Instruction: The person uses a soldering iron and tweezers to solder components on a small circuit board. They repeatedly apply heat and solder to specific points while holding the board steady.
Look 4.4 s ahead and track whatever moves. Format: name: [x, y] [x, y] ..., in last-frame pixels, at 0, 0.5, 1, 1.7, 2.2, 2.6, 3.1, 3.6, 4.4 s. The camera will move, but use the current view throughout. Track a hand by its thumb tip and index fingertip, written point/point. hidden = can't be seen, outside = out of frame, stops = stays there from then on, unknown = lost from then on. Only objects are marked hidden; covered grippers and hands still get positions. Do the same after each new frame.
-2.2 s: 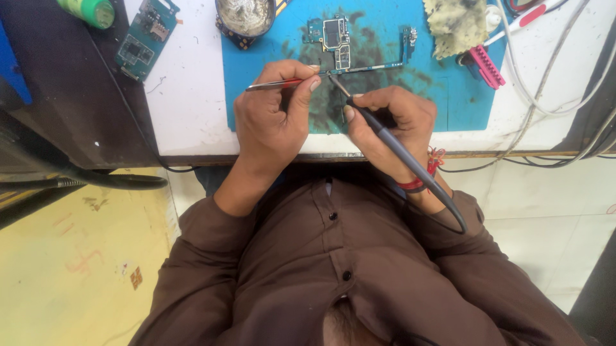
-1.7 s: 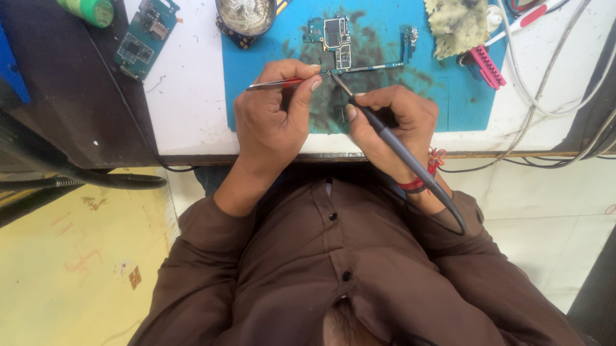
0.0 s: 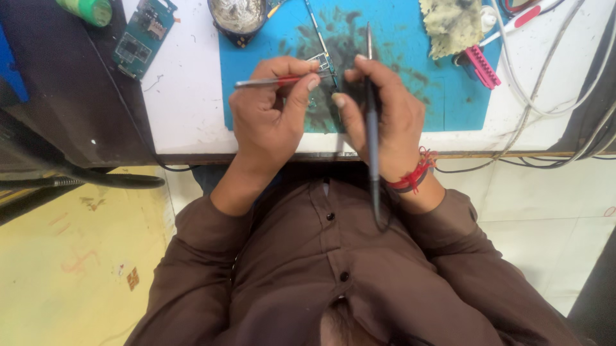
soldering iron with grey handle: [372, 113] [395, 130] [392, 131] stops
red-handled metal tweezers: [275, 82] [285, 80] stops
right hand: [338, 96]/[361, 59] [361, 100]/[375, 97] [359, 102]/[369, 100] stops

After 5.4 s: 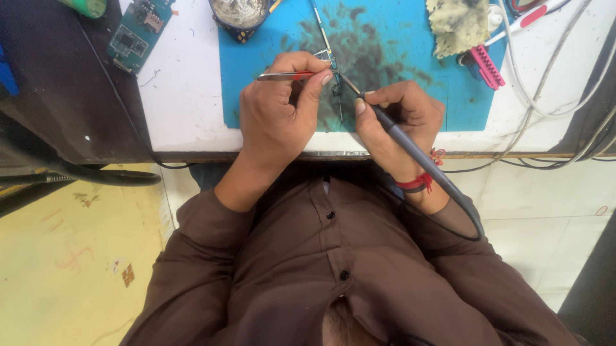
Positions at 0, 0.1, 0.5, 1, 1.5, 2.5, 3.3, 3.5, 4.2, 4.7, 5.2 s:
soldering iron with grey handle: [394, 131] [394, 131] [393, 131] [393, 131] [394, 131] [394, 130] [394, 132] [394, 131] [393, 132] [391, 133] [407, 126]
red-handled metal tweezers: [293, 75] [293, 75] [292, 75] [293, 76] [293, 76] [292, 75] [292, 75] [292, 76] [293, 75] [292, 75] [272, 74]
left hand: [327, 71]/[319, 66] [327, 71]/[319, 66] [327, 71]/[319, 66] [328, 72]/[320, 66] [327, 71]/[319, 66] [327, 71]/[319, 66] [326, 71]/[317, 66] [327, 71]/[318, 65] [327, 71]/[319, 66] [328, 71]/[320, 65] [317, 71]/[306, 57]
right hand: [362, 101]/[373, 99] [361, 101]/[372, 98] [361, 101]/[372, 98] [361, 100]/[372, 97] [362, 100]/[372, 99] [362, 101]/[373, 99] [361, 101]/[372, 99] [363, 101]/[373, 100] [361, 101]/[373, 99] [358, 103]/[369, 99] [376, 92]/[384, 75]

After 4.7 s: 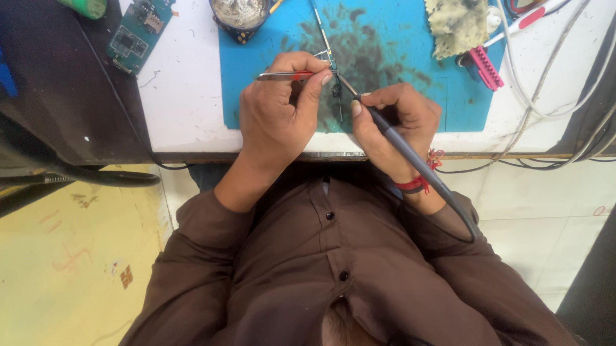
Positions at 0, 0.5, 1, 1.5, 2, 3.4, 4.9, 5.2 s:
soldering iron with grey handle: [390, 133] [405, 126] [379, 120] [393, 134] [391, 109] [386, 92] [377, 115] [377, 115]
red-handled metal tweezers: [292, 75] [272, 74] [290, 118] [278, 119] [254, 103] [258, 82] [268, 69] [269, 70]
small circuit board with long thin arm: [325, 58] [325, 58] [330, 74] [344, 86] [336, 79] [344, 71] stops
left hand: [328, 71]/[319, 65] [316, 71]/[306, 57] [329, 111]/[319, 99] [314, 111]/[304, 99] [284, 93]/[275, 84] [292, 75]/[282, 65] [300, 63]/[296, 57] [300, 63]/[297, 57]
right hand: [357, 103]/[368, 99] [375, 92]/[382, 75] [348, 99]/[368, 66] [347, 112]/[384, 74] [371, 89]/[383, 55] [349, 76]/[378, 21] [346, 91]/[354, 87] [346, 90]/[354, 86]

